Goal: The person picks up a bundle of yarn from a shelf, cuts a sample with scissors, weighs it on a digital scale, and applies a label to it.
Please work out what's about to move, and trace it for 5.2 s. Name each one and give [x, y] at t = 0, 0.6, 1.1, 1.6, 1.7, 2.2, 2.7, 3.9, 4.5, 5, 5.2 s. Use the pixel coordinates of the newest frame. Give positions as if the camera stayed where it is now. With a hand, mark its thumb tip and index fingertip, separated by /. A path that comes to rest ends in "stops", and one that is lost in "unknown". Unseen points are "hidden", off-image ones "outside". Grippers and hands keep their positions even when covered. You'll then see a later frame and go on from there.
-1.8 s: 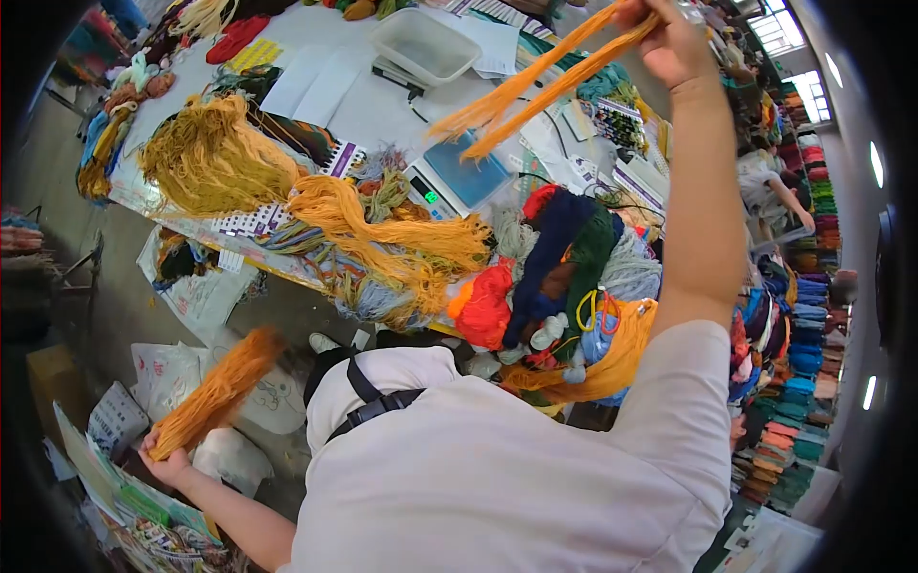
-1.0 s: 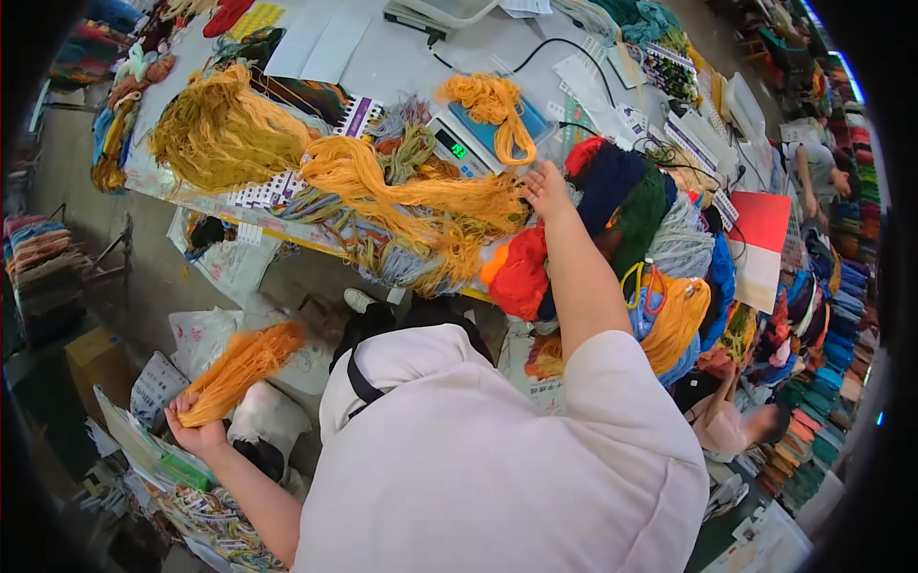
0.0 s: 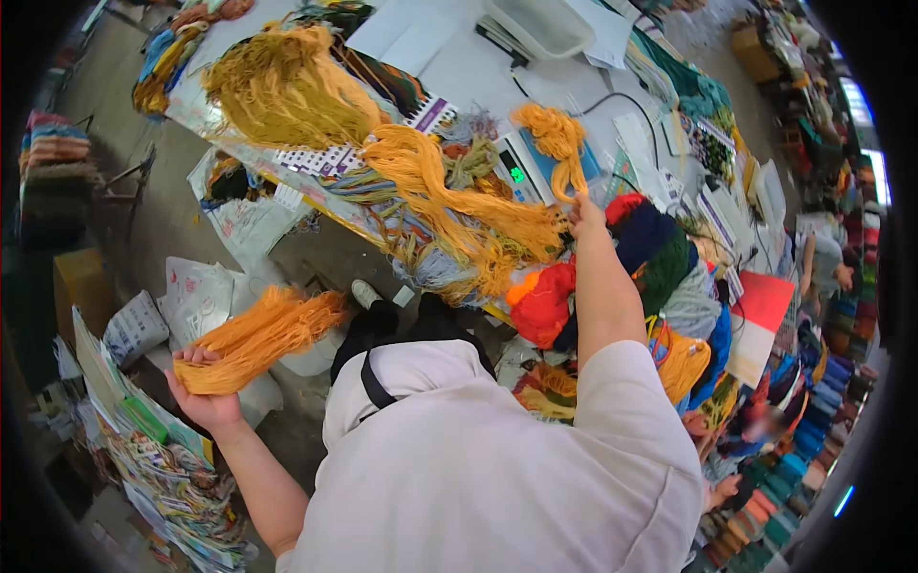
large orange yarn bundle: [255, 341] [153, 390] [128, 407] [126, 406] [128, 405] [158, 422] [115, 445] [121, 395] [117, 394] [146, 420] [158, 396]
thin orange yarn hank: [556, 143] [289, 251] [152, 348] [144, 356] [142, 352] [170, 323] [138, 374] hidden hidden hidden hidden
thin orange yarn hank: hidden hidden hidden hidden hidden hidden hidden hidden [135, 334] [146, 292] [223, 249]
left hand: [171, 370]/[179, 357] [122, 390]/[131, 342] [114, 403]/[111, 356] [128, 409]/[111, 361] [133, 409]/[114, 361] [135, 410]/[119, 383] [114, 450]/[89, 423] [123, 410]/[101, 349] [123, 407]/[95, 354] [133, 443]/[141, 433] [117, 465]/[124, 474]
right hand: [576, 192]/[577, 199] [218, 286]/[216, 269] [141, 385]/[146, 381] [131, 391]/[138, 391] [136, 394]/[142, 389] [102, 233]/[113, 253] [130, 364]/[144, 355] [138, 385]/[140, 377] [125, 381]/[132, 372] [138, 175]/[136, 196] [395, 50]/[389, 63]

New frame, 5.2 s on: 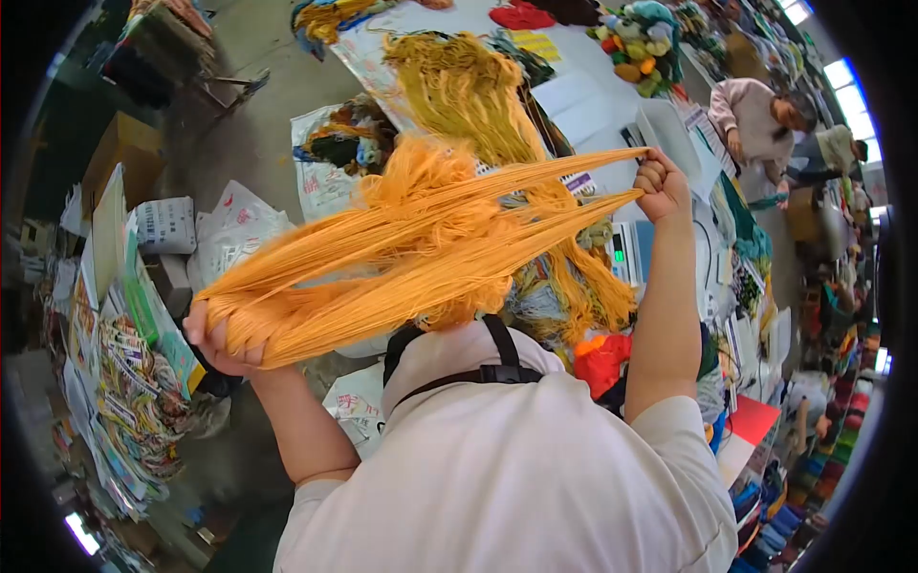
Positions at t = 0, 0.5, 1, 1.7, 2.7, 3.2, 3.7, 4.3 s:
large orange yarn bundle: [373, 272] [409, 296] [492, 298] [435, 319] [536, 254] [512, 248] [522, 245] [542, 247]
thin orange yarn hank: [559, 193] [656, 266] [703, 281] [656, 302] [625, 311] [597, 293] [559, 273] [588, 280]
left hand: [193, 327]/[198, 345] [145, 344]/[147, 361] [234, 267]/[246, 265] [343, 288]/[375, 307] [536, 242]/[540, 241] [527, 255]/[524, 239] [530, 250]/[526, 239] [543, 258]/[544, 245]
right hand: [655, 147]/[654, 154] [730, 242]/[731, 248] [765, 250]/[762, 264] [779, 282]/[778, 287] [698, 308]/[699, 302] [549, 257]/[551, 261] [562, 260]/[568, 255] [609, 258]/[606, 267]

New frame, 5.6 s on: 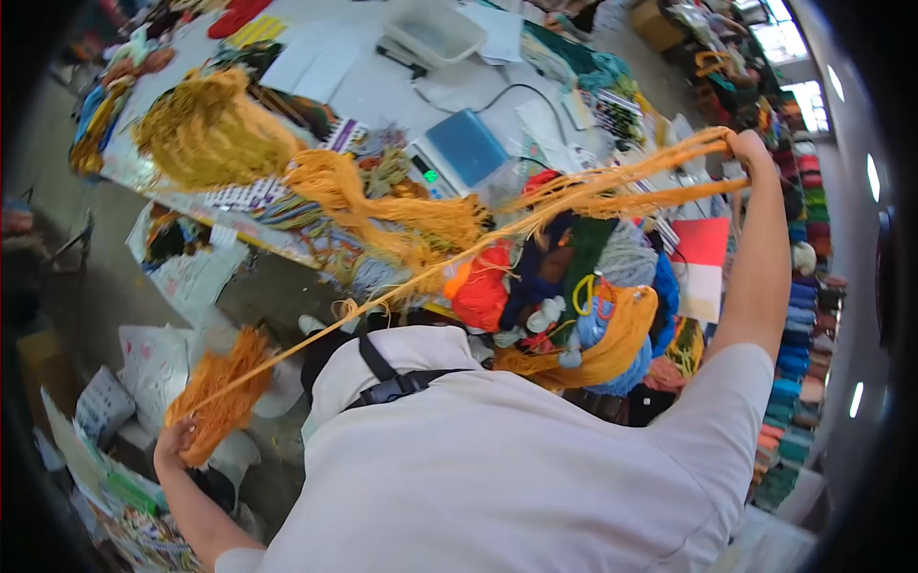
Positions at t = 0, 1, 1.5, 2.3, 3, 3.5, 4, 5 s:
large orange yarn bundle: [219, 390] [241, 353] [243, 342] [242, 340] [230, 350] [195, 353] [89, 407] [91, 403]
thin orange yarn hank: [617, 186] [667, 148] [572, 58] [464, 141] [462, 139] [344, 147] [96, 358] [95, 355]
left hand: [187, 421]/[189, 421] [179, 404]/[172, 390] [167, 395]/[147, 366] [148, 389]/[137, 375] [147, 396]/[136, 379] [156, 350]/[176, 335] [86, 392]/[78, 358] [92, 395]/[97, 377]
right hand: [724, 138]/[733, 154] [783, 80]/[773, 82] [667, 4]/[658, 11] [504, 194]/[497, 202] [496, 183]/[491, 191] [271, 188]/[276, 197] [94, 385]/[101, 387] [100, 398]/[100, 389]

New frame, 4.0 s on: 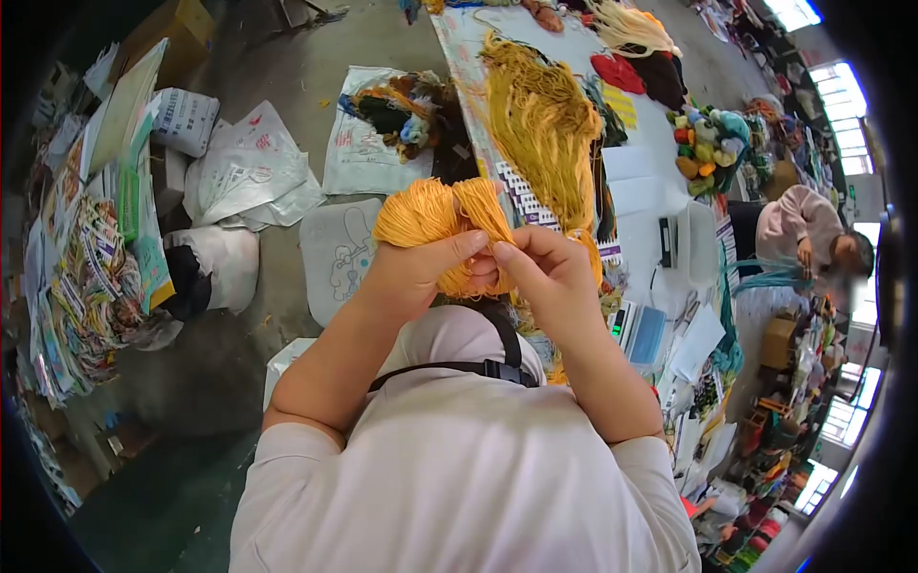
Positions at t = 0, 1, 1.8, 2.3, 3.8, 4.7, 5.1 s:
large orange yarn bundle: [419, 219] [323, 168] [417, 163] [419, 161] [378, 165] [403, 169] [425, 180]
thin orange yarn hank: [485, 211] [406, 151] hidden hidden [434, 174] [466, 181] [518, 179]
small white label: [495, 188] [495, 188] [490, 208] [486, 215] [439, 198] [462, 198] hidden
left hand: [481, 232]/[493, 191] [350, 174]/[369, 169] [407, 169]/[406, 163] [412, 159]/[414, 154] [432, 179]/[442, 137] [450, 193]/[453, 196] [427, 153]/[440, 153]
right hand: [502, 247]/[489, 251] [361, 193]/[368, 187] [489, 208]/[486, 210] [487, 216]/[485, 217] [444, 174]/[447, 159] [472, 192]/[471, 185] [524, 208]/[523, 214]

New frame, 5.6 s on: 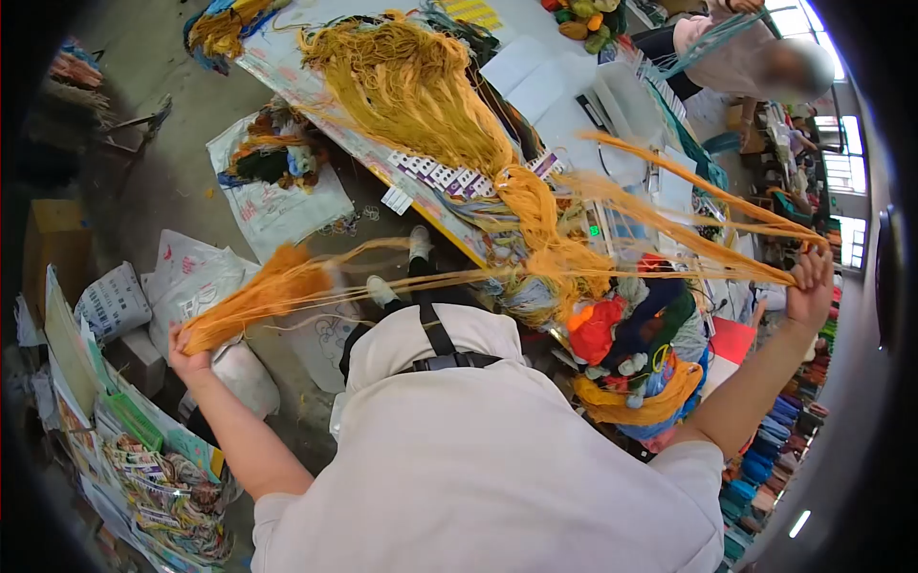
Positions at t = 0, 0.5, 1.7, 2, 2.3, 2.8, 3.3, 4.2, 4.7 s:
large orange yarn bundle: [255, 298] [211, 305] [176, 357] [213, 301] [286, 260] [304, 264] [271, 300] [300, 310] [320, 292]
thin orange yarn hank: hidden hidden [181, 308] [218, 275] hidden hidden hidden [343, 318] [376, 316]
thin orange yarn hank: [688, 222] [673, 240] [542, 222] stops
small white label: [403, 205] [403, 205] [403, 205] [403, 205] [403, 205] [378, 194] [315, 282] [352, 296] [373, 301]
left hand: [174, 328]/[170, 316] [164, 325]/[157, 299] [180, 381]/[175, 309] [235, 283]/[244, 248] [276, 260]/[276, 248] [307, 261]/[310, 252] [303, 281]/[306, 270] [336, 302]/[345, 286] [370, 297]/[368, 299]
right hand: [827, 253]/[820, 245] [719, 147]/[703, 140] [239, 280]/[232, 267] [244, 269]/[249, 257] [398, 202]/[400, 207] [382, 203]/[384, 208] [331, 277]/[334, 265] [377, 305]/[359, 305] [394, 305]/[379, 294]

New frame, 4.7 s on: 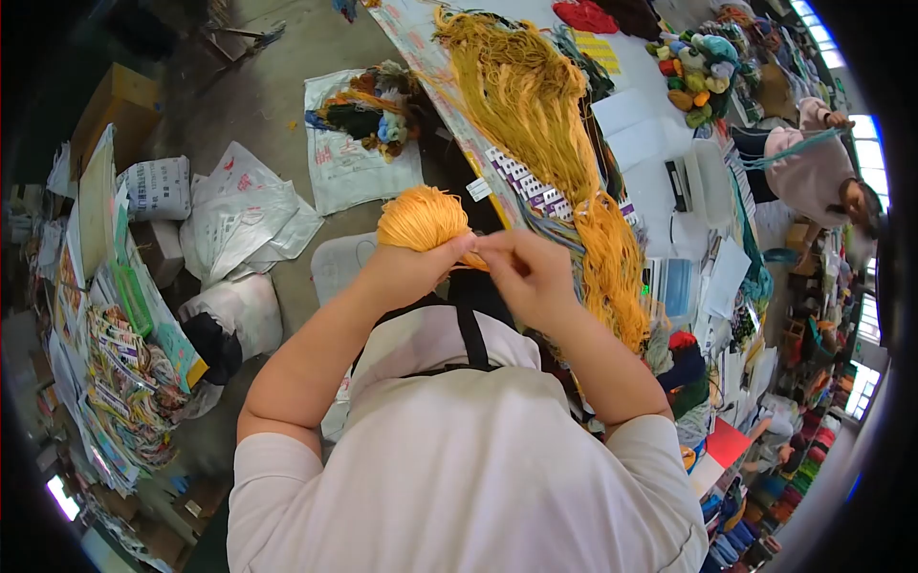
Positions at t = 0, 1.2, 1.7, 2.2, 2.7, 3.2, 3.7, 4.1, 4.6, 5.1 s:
large orange yarn bundle: [422, 219] [344, 180] [359, 174] [345, 216] [370, 200] [387, 191] [375, 193] [373, 212] [392, 222] [407, 220]
thin orange yarn hank: [473, 259] [662, 306] [611, 251] stops
small white label: [480, 192] [480, 192] [480, 192] [480, 192] [480, 192] [458, 172] [425, 208] [437, 232] [468, 228] [465, 242]
left hand: [470, 242]/[466, 244] [287, 165]/[296, 148] [279, 184]/[346, 112] [297, 200]/[373, 148] [392, 204]/[400, 201] [398, 197]/[404, 192] [417, 197]/[421, 191] [433, 218]/[431, 212] [438, 228]/[452, 220] [456, 238]/[453, 241]
right hand: [488, 260]/[482, 242] [714, 269]/[704, 264] [426, 163]/[428, 135] [411, 163]/[414, 172] [466, 192]/[465, 196] [460, 182]/[457, 188] [444, 206]/[448, 199] [444, 223]/[439, 185] [475, 250]/[470, 237] [474, 251]/[472, 230]

